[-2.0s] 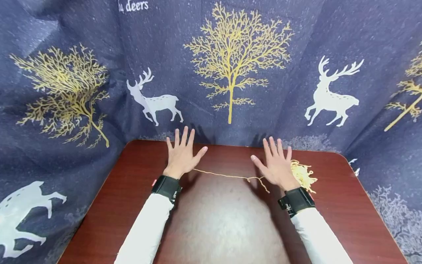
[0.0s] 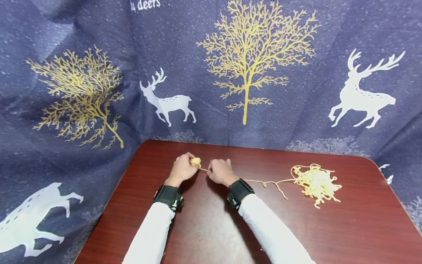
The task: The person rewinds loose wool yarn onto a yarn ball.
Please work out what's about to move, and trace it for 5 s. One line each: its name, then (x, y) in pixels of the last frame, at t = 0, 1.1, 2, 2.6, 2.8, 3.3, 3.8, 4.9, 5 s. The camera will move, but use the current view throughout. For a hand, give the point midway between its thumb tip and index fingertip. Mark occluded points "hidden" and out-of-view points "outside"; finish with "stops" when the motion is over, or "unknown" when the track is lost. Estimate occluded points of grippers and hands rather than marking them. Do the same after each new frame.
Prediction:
small yellow yarn ball: (195, 161) (214, 157) (240, 176) (242, 172) (241, 167) (237, 156) (236, 151) (243, 168) (245, 171)
left hand: (196, 162) (213, 158) (238, 176) (239, 174) (238, 168) (236, 154) (235, 153) (241, 169) (244, 173)
right hand: (208, 173) (227, 166) (247, 154) (248, 154) (246, 157) (241, 167) (240, 171) (248, 162) (250, 159)

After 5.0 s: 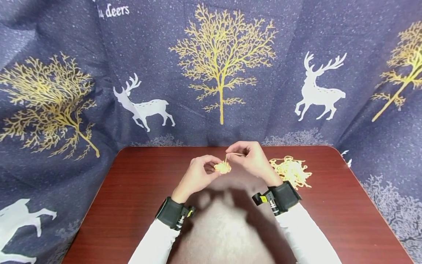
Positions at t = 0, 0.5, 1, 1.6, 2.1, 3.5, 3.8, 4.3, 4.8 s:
small yellow yarn ball: (223, 167) (229, 170) (221, 144) (222, 147) (227, 168) (223, 143) (225, 155) (225, 172) (228, 175)
left hand: (222, 169) (226, 173) (216, 148) (219, 149) (224, 169) (220, 146) (221, 157) (222, 173) (224, 177)
right hand: (226, 156) (228, 152) (224, 162) (231, 158) (232, 143) (229, 173) (230, 166) (231, 141) (228, 141)

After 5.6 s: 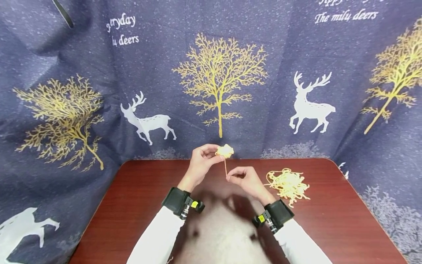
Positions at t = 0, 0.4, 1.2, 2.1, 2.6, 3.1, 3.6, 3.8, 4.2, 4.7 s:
small yellow yarn ball: (225, 151) (224, 156) (225, 174) (229, 185) (231, 184) (228, 167) (220, 153) (219, 153) (218, 155) (224, 167)
left hand: (222, 154) (221, 158) (223, 176) (227, 186) (228, 185) (224, 169) (216, 157) (216, 157) (215, 156) (222, 169)
right hand: (226, 178) (227, 182) (231, 168) (232, 151) (231, 155) (231, 166) (228, 177) (228, 179) (229, 181) (230, 172)

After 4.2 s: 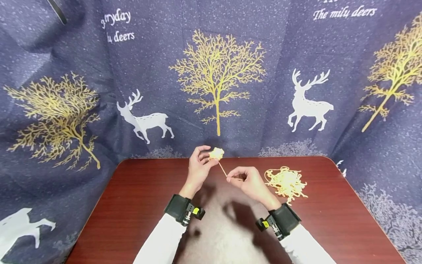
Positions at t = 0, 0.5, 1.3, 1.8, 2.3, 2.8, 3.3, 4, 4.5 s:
small yellow yarn ball: (216, 154) (222, 166) (228, 184) (230, 182) (227, 159) (224, 149) (226, 162) (228, 175) (230, 176)
left hand: (213, 155) (220, 168) (226, 185) (226, 184) (223, 162) (220, 152) (224, 165) (225, 176) (226, 177)
right hand: (227, 180) (228, 171) (232, 150) (231, 156) (231, 168) (228, 175) (229, 167) (227, 153) (227, 152)

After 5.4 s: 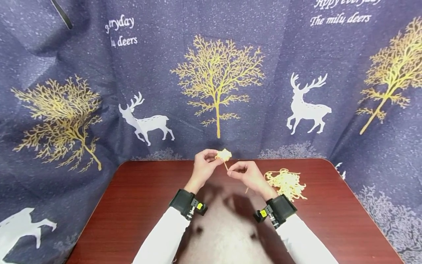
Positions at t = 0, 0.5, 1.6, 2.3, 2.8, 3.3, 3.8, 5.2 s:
small yellow yarn ball: (224, 155) (228, 172) (227, 160) (225, 165) (231, 169) (231, 167) (233, 163) (227, 169)
left hand: (220, 158) (225, 173) (224, 162) (224, 167) (228, 171) (228, 169) (229, 165) (225, 171)
right hand: (228, 173) (230, 166) (228, 169) (228, 170) (231, 157) (231, 152) (229, 157) (228, 157)

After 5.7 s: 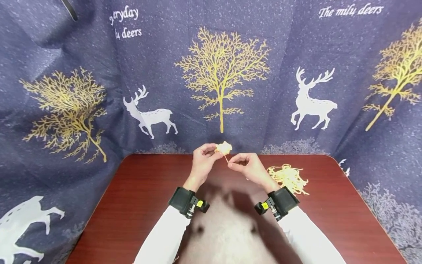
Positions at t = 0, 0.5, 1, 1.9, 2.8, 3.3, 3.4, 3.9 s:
small yellow yarn ball: (224, 148) (225, 153) (227, 156) (232, 170) (223, 153) (226, 164) (227, 167) (234, 173)
left hand: (220, 151) (224, 153) (225, 154) (232, 170) (220, 154) (225, 164) (227, 167) (232, 173)
right hand: (228, 165) (229, 164) (230, 163) (234, 156) (228, 167) (230, 166) (230, 165) (234, 161)

